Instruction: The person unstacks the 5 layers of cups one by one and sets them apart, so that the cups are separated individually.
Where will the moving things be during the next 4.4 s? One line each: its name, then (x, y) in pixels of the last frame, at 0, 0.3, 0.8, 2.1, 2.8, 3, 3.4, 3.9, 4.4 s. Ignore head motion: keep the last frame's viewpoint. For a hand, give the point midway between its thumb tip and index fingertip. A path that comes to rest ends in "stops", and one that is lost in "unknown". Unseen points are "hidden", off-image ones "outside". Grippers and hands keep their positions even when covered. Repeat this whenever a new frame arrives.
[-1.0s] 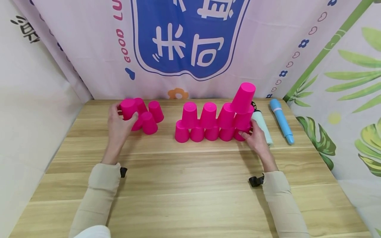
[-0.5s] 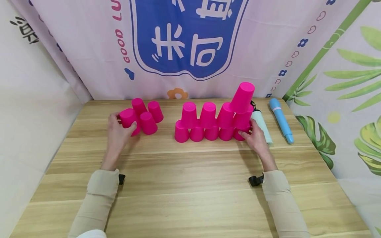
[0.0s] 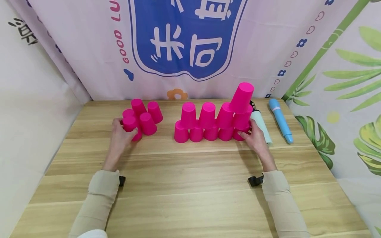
pink plastic cup: (242, 98) (242, 98) (242, 98) (242, 98) (243, 96) (243, 96) (242, 95) (232, 91) (220, 90)
left hand: (125, 124) (126, 125) (126, 127) (234, 88) (239, 92) (239, 93) (239, 92) (230, 89) (218, 87)

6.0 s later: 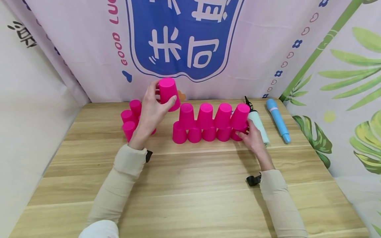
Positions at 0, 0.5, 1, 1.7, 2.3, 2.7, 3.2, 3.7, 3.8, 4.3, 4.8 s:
pink plastic cup: (169, 93) (151, 96) (134, 100) (110, 111) (108, 119) (112, 123) (115, 126) stops
left hand: (164, 90) (146, 91) (129, 95) (105, 106) (101, 115) (106, 120) (108, 123) (108, 124) (108, 125) (139, 106) (183, 107)

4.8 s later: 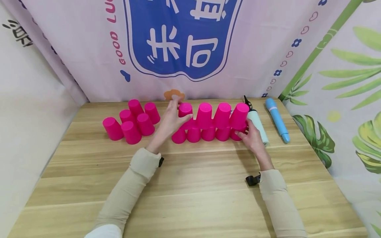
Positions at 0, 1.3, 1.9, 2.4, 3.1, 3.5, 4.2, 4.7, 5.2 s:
pink plastic cup: (186, 114) (153, 121) (149, 133) (150, 135) stops
pink plastic cup: (204, 116) (204, 116) (204, 116) (204, 116) (204, 116) (204, 116) (204, 114) (194, 111) (180, 111)
left hand: (182, 107) (148, 115) (143, 127) (143, 129) (150, 122) (194, 110) (201, 111) (190, 108) (173, 108)

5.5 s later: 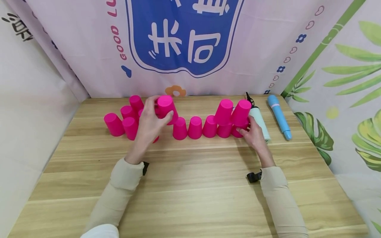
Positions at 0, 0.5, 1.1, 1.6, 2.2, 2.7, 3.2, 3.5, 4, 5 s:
pink plastic cup: (167, 109) (145, 112) (128, 114) (110, 123) (114, 133) (116, 133) (113, 132) stops
pink plastic cup: (224, 112) (224, 112) (224, 112) (224, 112) (224, 112) (224, 112) (224, 112) (224, 112) (224, 111) (206, 106)
left hand: (161, 105) (139, 109) (122, 111) (103, 118) (106, 128) (108, 128) (119, 116) (188, 107) (221, 106) (202, 104)

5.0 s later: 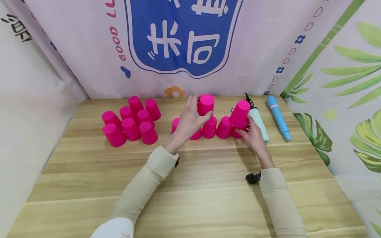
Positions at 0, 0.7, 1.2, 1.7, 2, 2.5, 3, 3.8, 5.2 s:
pink plastic cup: (205, 107) (167, 109) (146, 113) (128, 121) (122, 128) (130, 140) (130, 140) stops
left hand: (201, 105) (161, 106) (141, 110) (124, 118) (117, 124) (124, 135) (124, 136) (144, 123) (234, 107)

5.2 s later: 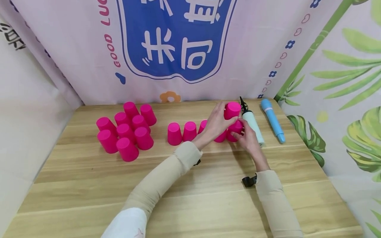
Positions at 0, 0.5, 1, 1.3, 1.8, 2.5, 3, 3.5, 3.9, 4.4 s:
pink plastic cup: (232, 113) (210, 116) (190, 117) (175, 121) (145, 121) (113, 127) (84, 136) (84, 138) (89, 140) (90, 141)
left hand: (228, 110) (207, 114) (186, 115) (169, 117) (139, 118) (107, 123) (77, 131) (76, 134) (82, 137) (82, 124)

